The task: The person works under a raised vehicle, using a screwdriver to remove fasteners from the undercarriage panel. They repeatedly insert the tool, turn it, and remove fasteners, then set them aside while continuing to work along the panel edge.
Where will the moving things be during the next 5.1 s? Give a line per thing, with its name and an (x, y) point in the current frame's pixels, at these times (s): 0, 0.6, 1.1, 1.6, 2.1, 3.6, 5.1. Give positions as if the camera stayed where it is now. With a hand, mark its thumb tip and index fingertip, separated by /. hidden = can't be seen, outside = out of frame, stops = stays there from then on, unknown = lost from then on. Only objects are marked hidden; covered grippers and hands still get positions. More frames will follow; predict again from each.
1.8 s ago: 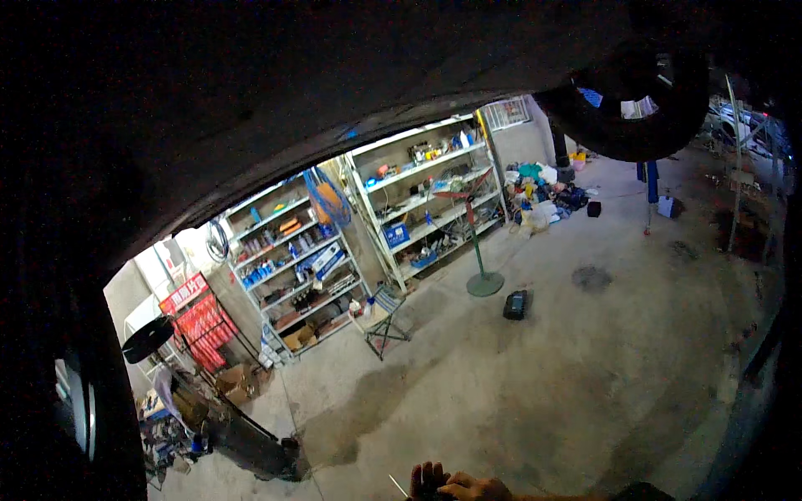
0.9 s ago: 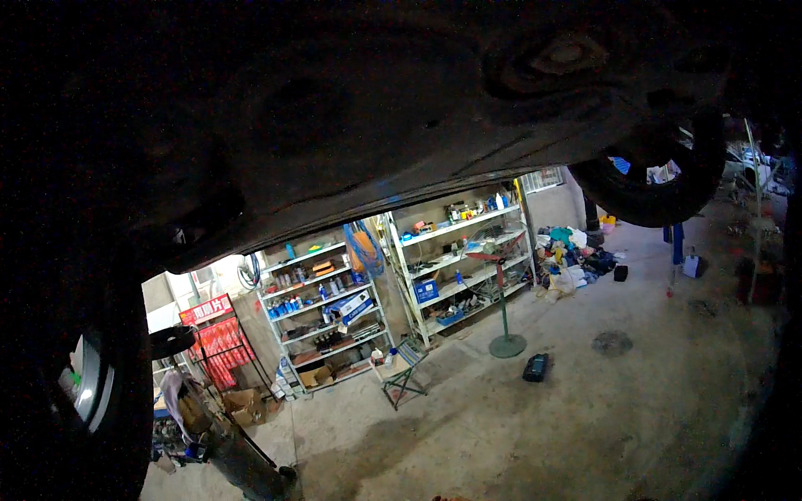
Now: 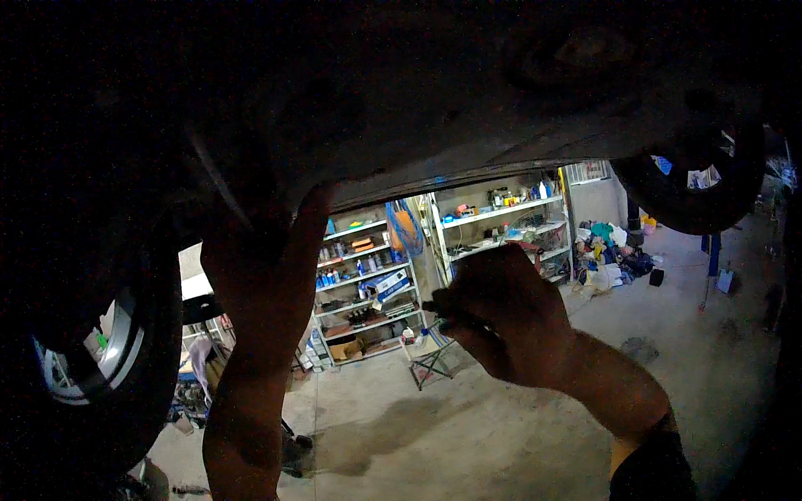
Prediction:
green-handled screwdriver: (248, 228) (260, 207) (265, 211) (287, 203) (279, 201) (249, 183) (272, 297)
chrome socket with screwdriver bit: (457, 316) (450, 260) (436, 178) (439, 173) (407, 196) hidden hidden
left hand: (328, 201)/(296, 210) (334, 173)/(300, 154) (329, 168)/(283, 136) (347, 165)/(300, 132) (334, 174)/(301, 149) (346, 117)/(310, 114) (313, 284)/(289, 244)
right hand: (447, 330)/(428, 300) (389, 185)/(397, 142) (380, 138)/(362, 100) (394, 137)/(380, 104) (383, 156)/(364, 111) (386, 173)/(404, 139) (403, 108)/(404, 99)

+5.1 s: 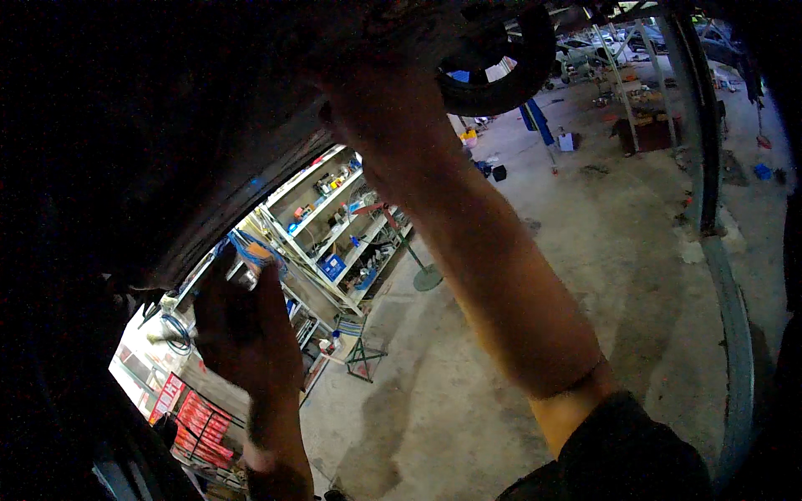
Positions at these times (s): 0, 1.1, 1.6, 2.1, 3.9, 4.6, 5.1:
green-handled screwdriver: (236, 307) outside outside (426, 496) (399, 477) (365, 433) (331, 419)
chrome socket with screwdriver bit: hidden hidden hidden hidden hidden (387, 397) (347, 398)
handful of dark screws and clips: hidden hidden hidden hidden (408, 465) (374, 419) (341, 408)
left hand: (264, 268)/(225, 248) (428, 500)/(413, 499) (436, 496)/(421, 492) (449, 486)/(440, 479) (392, 467)/(404, 443) (359, 428)/(375, 407) (327, 416)/(345, 397)
right hand: (303, 84)/(297, 80) (356, 94)/(354, 87) (324, 101)/(320, 95) (325, 71)/(319, 64) (385, 283)/(367, 270) (385, 402)/(381, 392) (348, 402)/(343, 396)

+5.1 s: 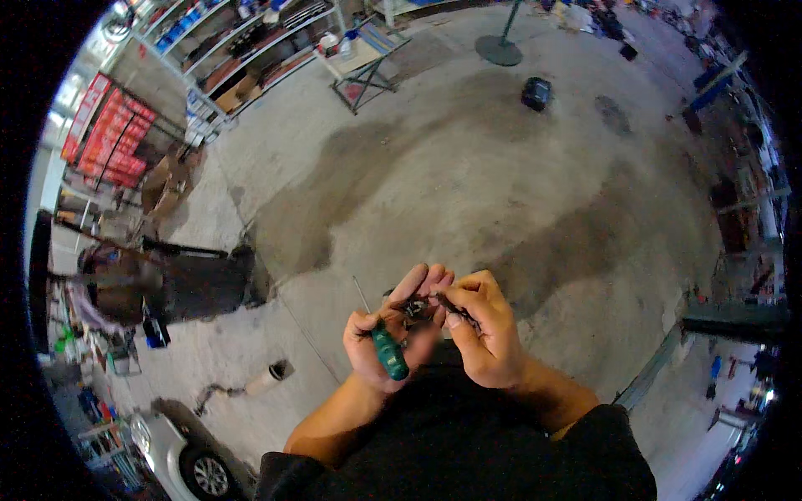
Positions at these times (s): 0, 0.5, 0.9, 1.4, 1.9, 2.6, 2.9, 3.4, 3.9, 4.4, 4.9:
green-handled screwdriver: (377, 329) (402, 292) (449, 280) (563, 288) (516, 304) (566, 286) (573, 289) (520, 303) (542, 285) (564, 300) (511, 277)
chrome socket with screwdriver bit: (457, 311) (443, 260) (494, 261) (513, 257) (528, 269) (523, 279) (526, 260) (553, 255) (557, 263) (553, 217) (540, 150)
handful of dark screws and clips: (415, 309) (435, 289) (482, 275) (495, 277) (506, 279) (487, 307) (501, 285) (532, 276) hidden hidden hidden
left hand: (371, 317)/(425, 267) (408, 275)/(459, 265) (457, 260)/(506, 239) (483, 234)/(523, 235) (512, 247)/(540, 247) (510, 274)/(529, 292) (513, 245)/(538, 247) (538, 247)/(563, 250) (552, 270)/(568, 252) (534, 274)/(545, 283) (495, 242)/(500, 258)
right hand: (451, 318)/(446, 297) (454, 272)/(456, 261) (438, 334)/(468, 293) (535, 308)/(553, 287) (507, 305)/(536, 283) (546, 293)/(551, 283) (549, 295)/(558, 281) (516, 316)/(534, 291) (541, 308)/(551, 294) (554, 311)/(556, 296) (500, 279)/(512, 271)

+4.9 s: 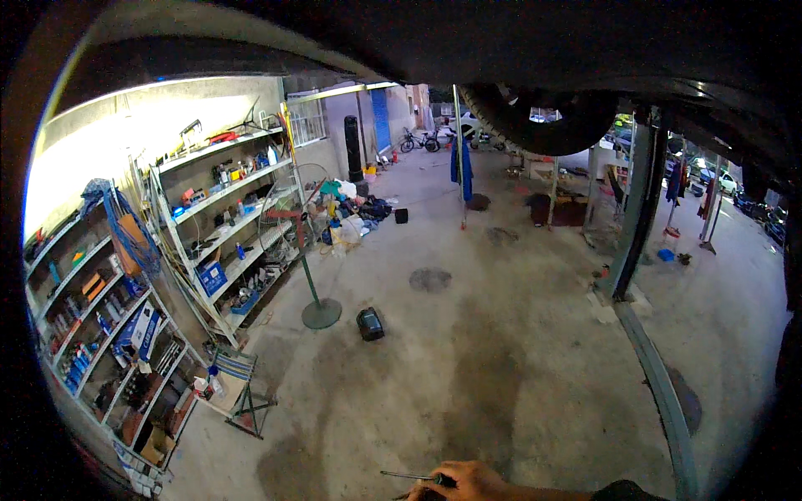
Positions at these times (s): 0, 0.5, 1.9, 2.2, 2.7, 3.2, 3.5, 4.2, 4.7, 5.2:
green-handled screwdriver: (432, 478) (365, 422) (334, 316) (336, 320) (351, 321) (371, 276) (354, 230) (366, 177) (382, 129) (390, 127)
chrome socket with screwdriver bit: (366, 421) (310, 398) (318, 267) (323, 266) (334, 261) (355, 194) (366, 139) (419, 84) hidden hidden
screw with washer head: hidden (315, 389) (334, 269) (339, 270) (357, 263) (393, 216) (398, 137) (387, 65) (381, 28) (390, 23)
left hand: (410, 469)/(423, 473) (302, 385)/(318, 388) (329, 259)/(333, 269) (333, 257)/(334, 273) (340, 249)/(353, 264) (369, 183)/(384, 188) (389, 118)/(366, 76) (439, 63)/(397, 22) (440, 61)/(423, 33) (453, 73)/(450, 58)
right hand: (426, 486)/(432, 474) (374, 439)/(367, 420) (330, 329)/(337, 311) (332, 331)/(342, 316) (342, 333)/(354, 316) (362, 295)/(370, 271) (336, 247)/(358, 227) (353, 197)/(372, 171) (369, 149)/(391, 119) (382, 148)/(394, 116)

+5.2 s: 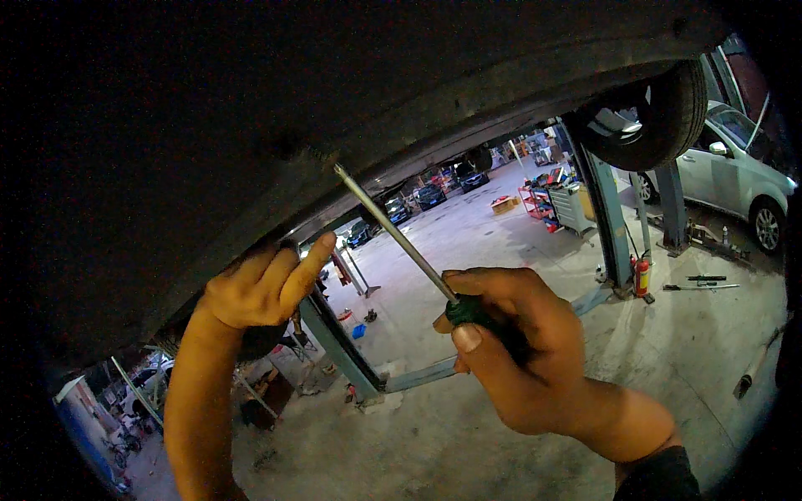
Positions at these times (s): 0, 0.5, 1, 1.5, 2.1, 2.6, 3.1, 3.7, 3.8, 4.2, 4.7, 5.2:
green-handled screwdriver: (451, 298) (452, 315) (466, 320) (472, 313) (445, 279) (434, 251) (420, 256) (379, 282) (374, 284) (316, 322) (241, 321) (116, 277)
chrome socket with screwdriver bit: hidden hidden hidden (296, 268) (298, 250) (301, 252) (308, 255) (302, 246) (301, 245) (296, 238) (285, 248) (288, 238)
screw with washer head: (326, 159) (306, 180) (334, 182) (338, 166) (307, 134) (286, 120) (273, 129) (229, 149) (219, 150) (193, 202) (156, 229) (122, 240)
left hand: (300, 259)/(324, 229) (306, 274)/(339, 258) (309, 249)/(302, 221) (291, 209)/(257, 153) (282, 212)/(255, 150) (285, 215)/(264, 156) (290, 215)/(262, 152) (306, 207)/(261, 147) (305, 202)/(259, 143) (281, 185)/(240, 154) (286, 193)/(230, 151) (285, 191)/(221, 146)
right hand: (461, 331)/(453, 278) (462, 348)/(454, 294) (478, 357)/(475, 302) (476, 349)/(475, 296) (456, 319)/(463, 259) (449, 296)/(456, 238) (443, 297)/(445, 245) (436, 335)/(391, 293) (433, 340)/(379, 294) (377, 372)/(302, 319) (304, 378)/(238, 369) (132, 328)/(56, 345)

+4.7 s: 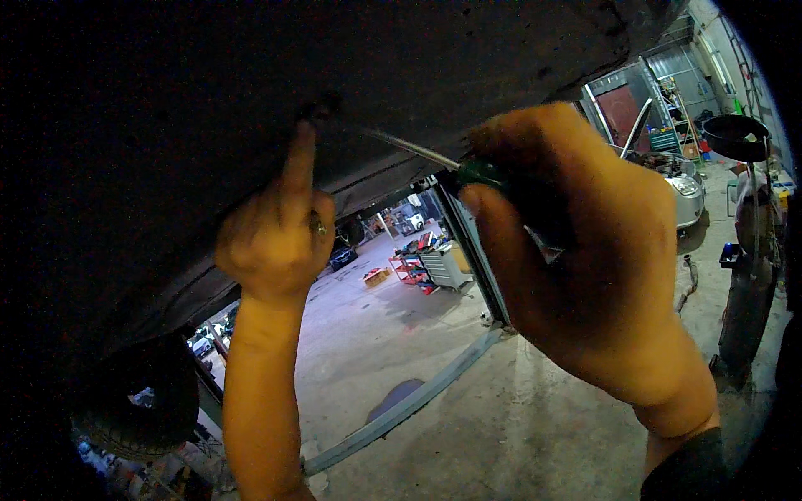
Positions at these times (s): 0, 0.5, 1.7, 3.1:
green-handled screwdriver: (459, 168) (445, 97) (399, 63) (508, 97)
chrome socket with screwdriver bit: (316, 225) (322, 216) (334, 199) hidden
screw with washer head: (328, 119) (315, 100) (294, 82) (438, 62)
left hand: (314, 183)/(308, 123) (309, 183)/(309, 114) (319, 180)/(312, 100) (351, 179)/(373, 102)
right hand: (489, 200)/(496, 165) (499, 114)/(510, 78) (466, 51)/outside (552, 135)/(553, 117)

